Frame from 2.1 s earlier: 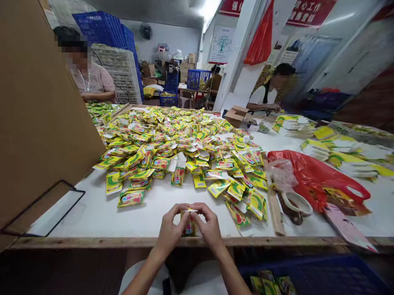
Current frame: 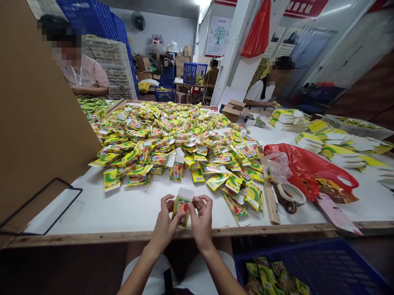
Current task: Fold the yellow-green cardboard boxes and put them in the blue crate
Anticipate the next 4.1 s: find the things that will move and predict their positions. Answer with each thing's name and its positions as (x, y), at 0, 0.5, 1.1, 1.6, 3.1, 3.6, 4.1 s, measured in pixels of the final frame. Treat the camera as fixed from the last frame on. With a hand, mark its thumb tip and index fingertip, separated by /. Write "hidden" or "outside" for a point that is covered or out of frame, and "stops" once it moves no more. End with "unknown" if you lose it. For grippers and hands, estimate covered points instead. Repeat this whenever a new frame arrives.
yellow-green cardboard box: (182, 209) (184, 213) (185, 213) (221, 220) hidden hidden hidden
yellow-green cardboard box: (177, 170) (177, 170) (177, 170) (177, 170) (188, 198) (190, 201) (190, 213)
left hand: (184, 212)/(177, 199) (180, 201)/(181, 193) (184, 198)/(184, 199) (175, 178)/(170, 172) (185, 202)/(177, 188) (186, 205)/(178, 185) (186, 213)/(188, 199)
right hand: (190, 204)/(197, 198) (190, 200)/(188, 195) (189, 197)/(186, 199) (235, 222)/(229, 218) (248, 270)/(246, 260) (230, 256)/(225, 249) (244, 246)/(243, 242)

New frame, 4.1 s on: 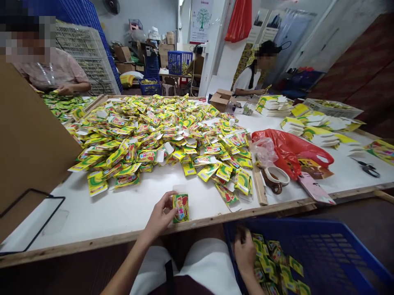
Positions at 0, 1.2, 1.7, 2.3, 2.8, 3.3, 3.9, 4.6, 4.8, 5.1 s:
yellow-green cardboard box: hidden hidden hidden (137, 172) (176, 209) (178, 210) (234, 210) hidden hidden hidden
yellow-green cardboard box: (208, 172) (208, 172) (208, 172) (208, 172) (208, 172) (208, 172) (208, 172) (189, 177) (178, 192) (182, 206)
left hand: (177, 208)/(178, 194) (180, 199)/(182, 197) (178, 204)/(183, 200) (136, 174)/(123, 166) (172, 199)/(173, 196) (177, 199)/(177, 198) (170, 203)/(170, 198) (178, 197)/(173, 188) (178, 193)/(172, 187) (180, 204)/(177, 192)
right hand: (236, 230)/(235, 226) (185, 196)/(182, 197) (185, 202)/(182, 202) (218, 205)/(216, 202) (181, 196)/(178, 200) (181, 197)/(180, 197) (238, 206)/(235, 201) (184, 203)/(186, 188) (178, 219)/(171, 212) (188, 199)/(186, 191)

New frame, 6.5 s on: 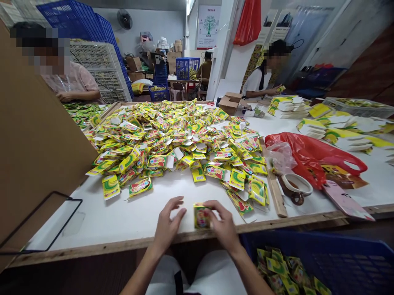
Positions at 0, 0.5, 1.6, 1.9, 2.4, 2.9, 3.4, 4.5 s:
yellow-green cardboard box: (140, 187) (140, 187) (190, 216) (193, 216) (195, 217) (197, 215) hidden hidden
left hand: (181, 207)/(182, 198) (141, 195)/(137, 193) (182, 207)/(180, 199) (187, 207)/(188, 205) (189, 204)/(190, 203) (184, 205)/(186, 201) unknown
right hand: (209, 208)/(206, 207) (239, 226)/(233, 223) (195, 208)/(195, 197) (195, 205)/(192, 208) (194, 201)/(191, 202) (205, 206)/(201, 207) unknown

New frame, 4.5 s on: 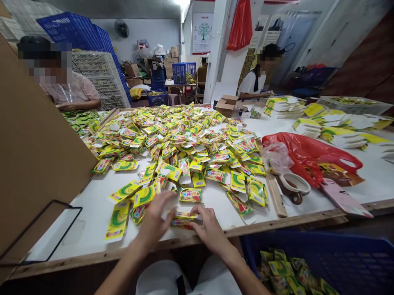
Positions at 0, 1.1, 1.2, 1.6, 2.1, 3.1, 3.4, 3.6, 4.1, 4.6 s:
yellow-green cardboard box: (183, 220) (192, 224) (192, 223) (192, 223) hidden hidden hidden hidden hidden hidden
yellow-green cardboard box: (191, 195) (191, 195) (191, 195) (191, 195) (195, 196) (190, 219) (190, 223) (190, 221) (213, 222) hidden
yellow-green cardboard box: (146, 195) (146, 195) (146, 195) (146, 195) (146, 195) (146, 195) (146, 195) (146, 195) (146, 195) (162, 200)
left hand: (172, 205)/(173, 193) (190, 219)/(192, 213) (190, 218)/(192, 213) (188, 214)/(192, 213) (193, 204)/(201, 191) (187, 214)/(188, 206) (187, 212)/(189, 209) (188, 208)/(189, 206) (171, 209)/(169, 198) (164, 205)/(151, 194)
right hand: (193, 221)/(191, 214) (195, 217)/(192, 215) (195, 215)/(192, 213) (196, 211)/(192, 212) (287, 232)/(284, 228) (196, 205)/(193, 206) (191, 209)/(188, 209) (192, 207)/(190, 207) (221, 212)/(217, 212) (230, 219)/(227, 214)

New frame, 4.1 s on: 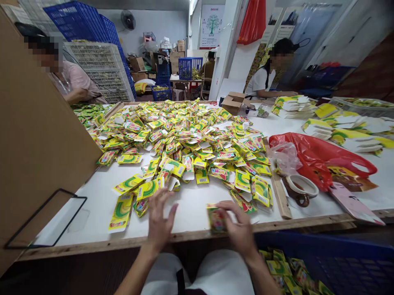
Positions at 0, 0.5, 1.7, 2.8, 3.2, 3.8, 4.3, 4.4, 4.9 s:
yellow-green cardboard box: (150, 188) (166, 194) (192, 216) (307, 274) hidden hidden hidden hidden hidden
yellow-green cardboard box: hidden hidden (161, 200) (162, 206) (188, 222) (194, 216) (195, 216) (194, 216) (204, 217)
left hand: (174, 203)/(172, 192) (168, 199)/(155, 187) (190, 204)/(191, 203) (164, 217)/(160, 204) (174, 218)/(184, 216) (190, 211)/(191, 202) (191, 205)/(193, 204) (191, 203)/(192, 202) (182, 209)/(182, 198)
right hand: (225, 209)/(221, 208) (234, 216)/(231, 212) (196, 203)/(192, 203) (301, 236)/(299, 232) (202, 209)/(199, 202) (199, 204)/(196, 202) (197, 204)/(194, 203) (197, 201)/(195, 201) (216, 209)/(212, 209)

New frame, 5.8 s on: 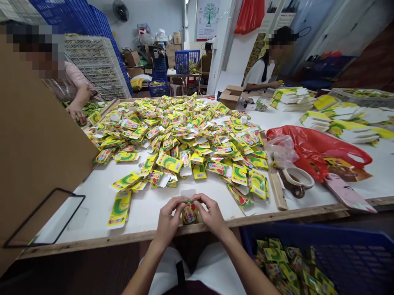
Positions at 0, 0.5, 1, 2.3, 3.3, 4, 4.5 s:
yellow-green cardboard box: (158, 178) (158, 178) (158, 178) (193, 210) (193, 212) hidden hidden
yellow-green cardboard box: hidden hidden hidden (168, 177) (168, 177) (174, 179) (192, 207)
left hand: (185, 205)/(188, 203) (187, 202)/(188, 200) (185, 205)/(189, 201) (188, 203)/(188, 196) (189, 201)/(192, 199) (177, 193)/(180, 184) (189, 207)/(184, 193)
right hand: (196, 202)/(191, 202) (193, 200)/(190, 199) (192, 202)/(188, 201) (197, 201)/(197, 196) (196, 198)/(193, 199) (237, 208)/(234, 213) (198, 204)/(201, 194)

